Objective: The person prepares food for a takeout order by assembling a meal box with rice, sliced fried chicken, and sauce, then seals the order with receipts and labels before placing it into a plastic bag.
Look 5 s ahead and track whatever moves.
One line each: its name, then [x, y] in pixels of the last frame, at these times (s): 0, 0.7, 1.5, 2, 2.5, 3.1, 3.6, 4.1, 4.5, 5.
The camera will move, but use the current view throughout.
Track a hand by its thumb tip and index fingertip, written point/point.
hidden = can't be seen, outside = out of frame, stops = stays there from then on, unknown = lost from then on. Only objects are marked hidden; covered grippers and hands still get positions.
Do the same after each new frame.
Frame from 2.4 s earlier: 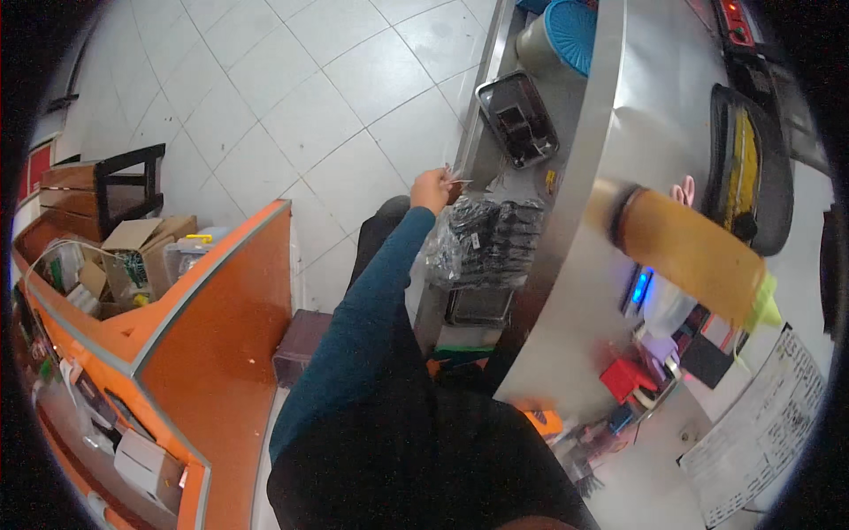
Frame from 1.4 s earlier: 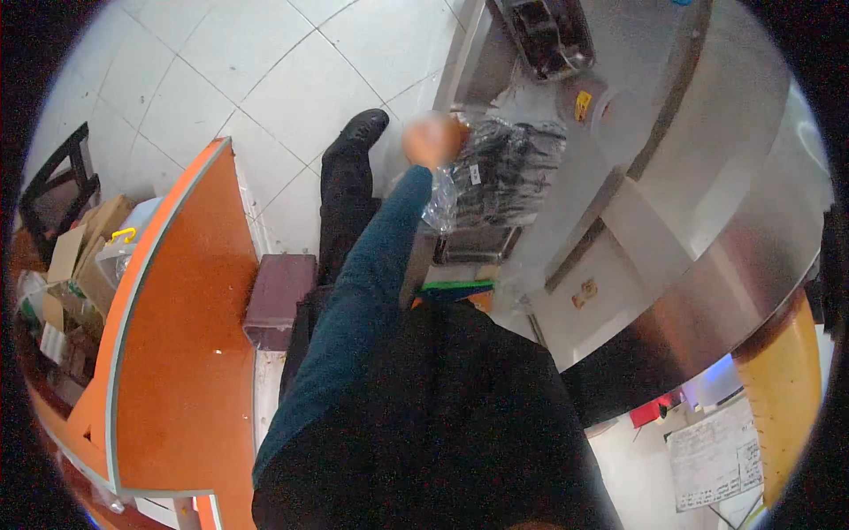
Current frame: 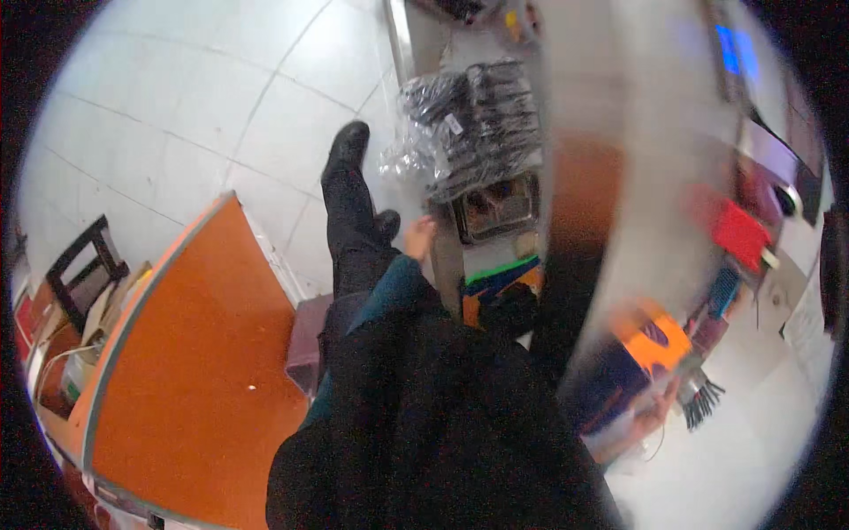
orange and blue meal box: [624, 371] [631, 384] [649, 406] stops
clear plastic bag: hidden [589, 417] [669, 463] [619, 413] [675, 395] [627, 406] [621, 393] [608, 387] [600, 378] [640, 439]
left hand: [431, 220]/[425, 215] [624, 399]/[649, 385] [750, 421]/[756, 409] [672, 366]/[684, 347] unknown
right hand: [621, 384]/[620, 382] [631, 396]/[638, 392] [658, 448]/[662, 445] [580, 453]/[576, 425] [632, 428]/[674, 404] [597, 415]/[634, 406] [608, 386]/[647, 371] [596, 407]/[616, 412] [592, 404]/[614, 396] [638, 454]/[641, 450]

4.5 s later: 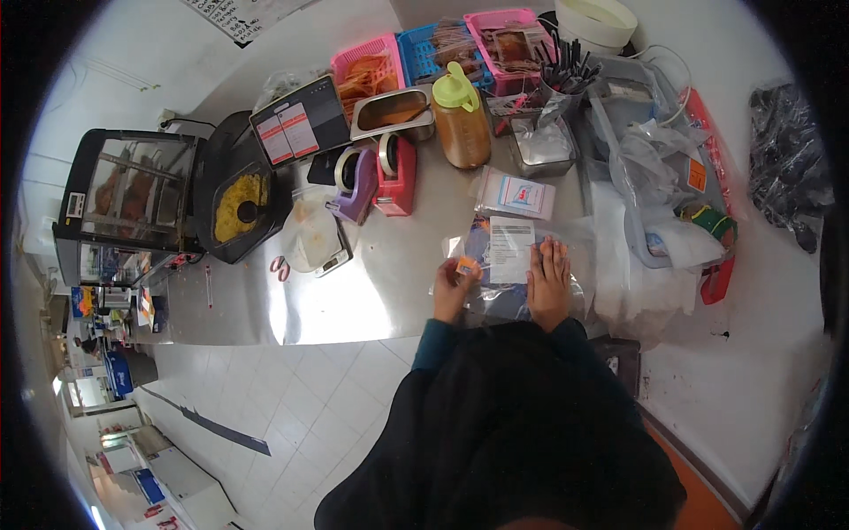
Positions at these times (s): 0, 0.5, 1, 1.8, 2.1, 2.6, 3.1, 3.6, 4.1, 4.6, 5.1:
orange and blue meal box: [508, 258] [508, 258] [508, 258] [508, 258] [508, 258] [513, 255] [429, 257] [556, 297] [547, 265] [517, 252] [474, 268]
clear plastic bag: [507, 276] [514, 272] [495, 275] [508, 311] [489, 324] [521, 326] [523, 310] [469, 272] [457, 240] [460, 248] [490, 267]
left hand: [478, 274]/[454, 258] [476, 275]/[461, 285] [436, 264]/[434, 234] [462, 341]/[462, 310] [470, 356]/[470, 310] [517, 263]/[540, 242] [442, 286]/[448, 229] [546, 336]/[574, 278] [541, 302]/[571, 256] [512, 296]/[536, 235] [507, 285]/[499, 228]
right hand: [530, 275]/[537, 246] [546, 253]/[542, 252] [512, 276]/[506, 261] [552, 134]/[555, 126] [512, 308]/[499, 300] [543, 345]/[540, 337] [585, 314]/[577, 290] [551, 280]/[538, 253] [537, 266]/[528, 232] [563, 257]/[544, 214] [531, 193]/[523, 168]

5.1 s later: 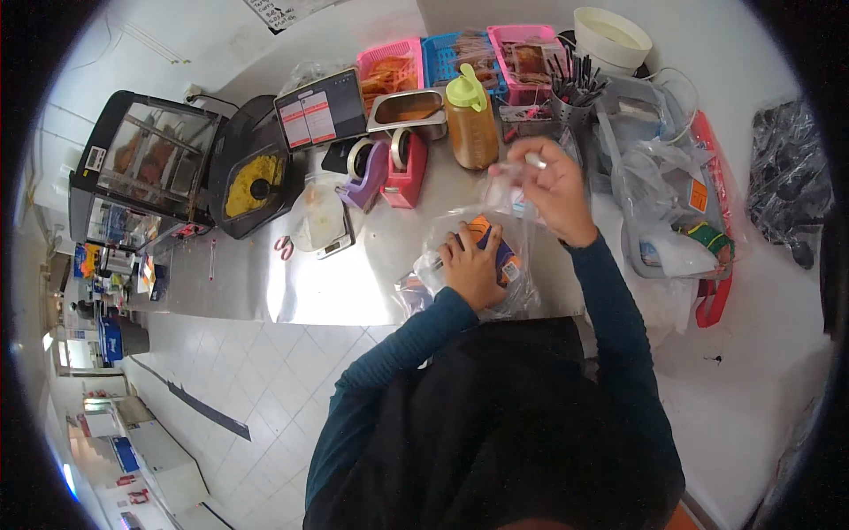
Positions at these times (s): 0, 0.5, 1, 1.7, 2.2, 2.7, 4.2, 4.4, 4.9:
orange and blue meal box: [464, 262] [469, 222] [464, 251] [460, 249] [457, 248] [469, 241] [448, 254] [447, 261] [462, 256]
clear plastic bag: [478, 258] [464, 234] [477, 257] [444, 276] [464, 244] [465, 244] [445, 261] [415, 247] [427, 247]
left hand: [495, 283]/[492, 226] [498, 248]/[464, 186] [496, 262]/[461, 216] [497, 254]/[477, 220] [508, 253]/[471, 217] [447, 256]/[451, 234] [460, 244]/[455, 225] [415, 235]/[423, 227] [444, 254]/[438, 230]
right hand: [519, 187]/[511, 162] [525, 212]/[508, 210] [532, 219]/[518, 207] [446, 238]/[429, 231] [475, 194]/[456, 177] [468, 186]/[457, 184] [462, 291]/[466, 260] [493, 300]/[476, 305] [498, 249]/[497, 222]

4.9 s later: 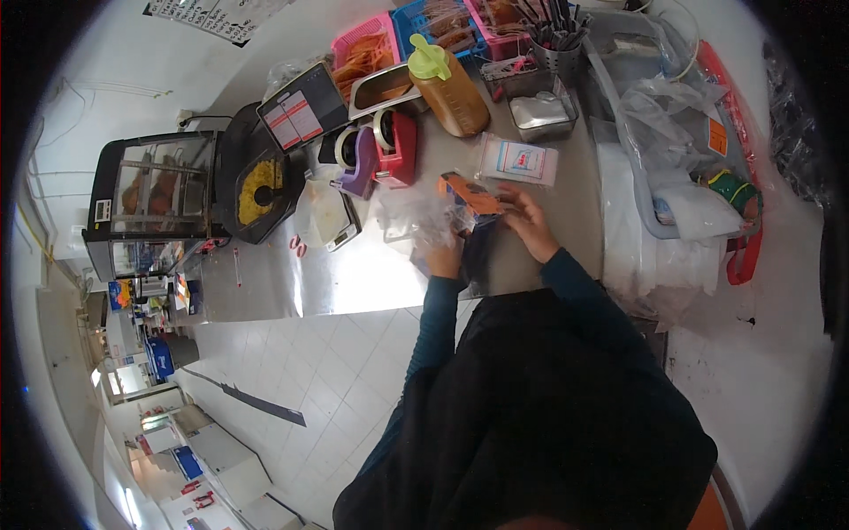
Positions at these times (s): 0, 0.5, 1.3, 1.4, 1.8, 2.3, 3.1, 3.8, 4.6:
orange and blue meal box: [467, 228] [465, 239] [476, 251] [476, 254] [474, 262] [488, 254] [472, 240] [443, 253] [446, 239]
clear plastic bag: [431, 223] [448, 223] [491, 259] [490, 269] [489, 280] [483, 238] [464, 247] [418, 246] [455, 243]
left hand: [451, 226]/[440, 203] [441, 246]/[413, 228] [425, 263]/[424, 257] [427, 261]/[426, 254] [411, 277]/[449, 266] [478, 273]/[445, 240] [473, 247]/[445, 233] [400, 237]/[418, 232] [442, 239]/[435, 218]
right hand: [505, 216]/[502, 188] [509, 225]/[505, 208] [517, 242]/[514, 224] [516, 252]/[511, 225] [511, 255]/[510, 222] [508, 234]/[510, 218] [449, 272]/[434, 257] [482, 186]/[461, 201] [510, 54]/[510, 50]

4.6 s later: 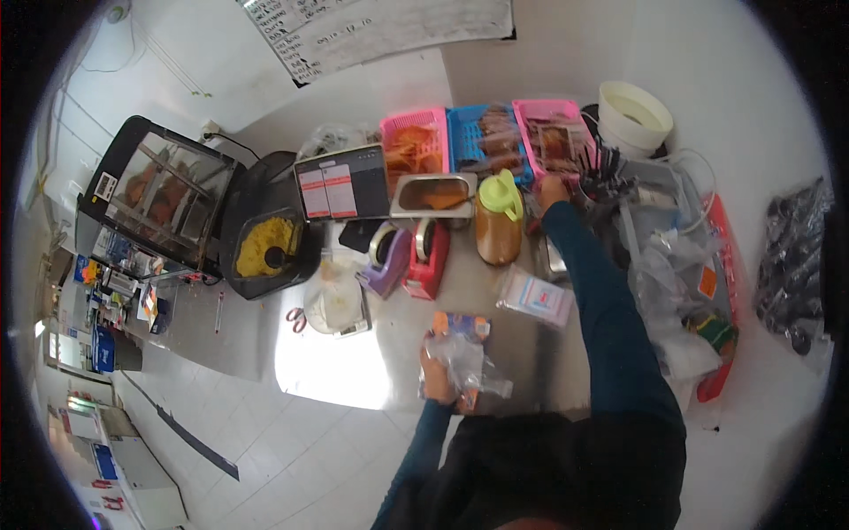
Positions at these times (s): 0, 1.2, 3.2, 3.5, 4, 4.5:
orange and blue meal box: [458, 358] [436, 366] stops
clear plastic bag: [464, 362] [459, 341] [450, 351] stops
left hand: [453, 357]/[448, 335] [461, 341]/[445, 328] [420, 281]/[414, 277] [426, 275]/[405, 259] [420, 265]/[398, 251] [429, 266]/[405, 254]
right hand: [544, 187]/[544, 183] [456, 366]/[461, 348] [500, 365]/[502, 356] [506, 363]/[507, 354] [540, 328]/[536, 322] [476, 306]/[477, 302]

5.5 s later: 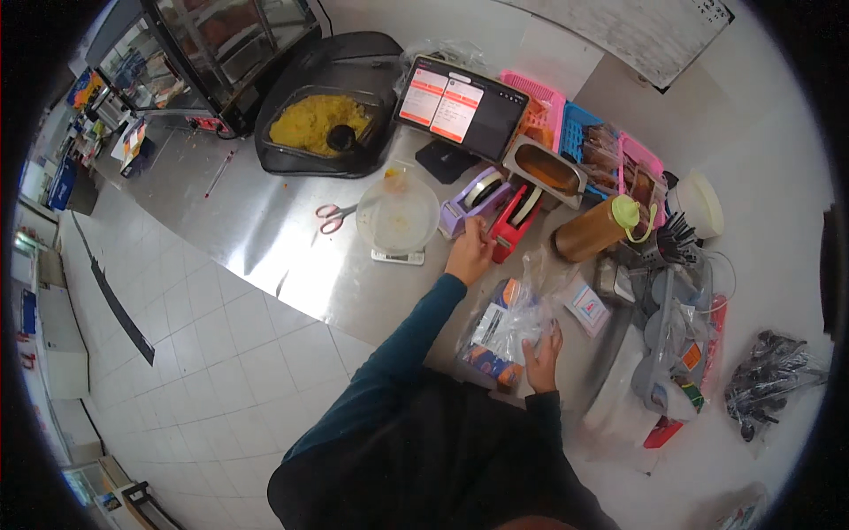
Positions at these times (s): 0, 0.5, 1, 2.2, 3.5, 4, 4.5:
purple tape dispenser: [474, 203] [474, 203] [479, 196] [436, 305] [487, 273] stops
red tape dispenser: [515, 221] [515, 221] [511, 219] [475, 201] stops
left hand: [492, 238]/[484, 221] [485, 265]/[464, 252] [468, 216]/[468, 185] [432, 341]/[407, 314] [476, 283]/[459, 253] [453, 311]/[438, 292] [420, 182]/[387, 156]
right hand: [526, 342]/[547, 320] [529, 307]/[539, 290] [491, 257]/[490, 256] [457, 234]/[496, 213] [518, 355]/[551, 347] [506, 351]/[541, 340] [510, 334]/[540, 321]

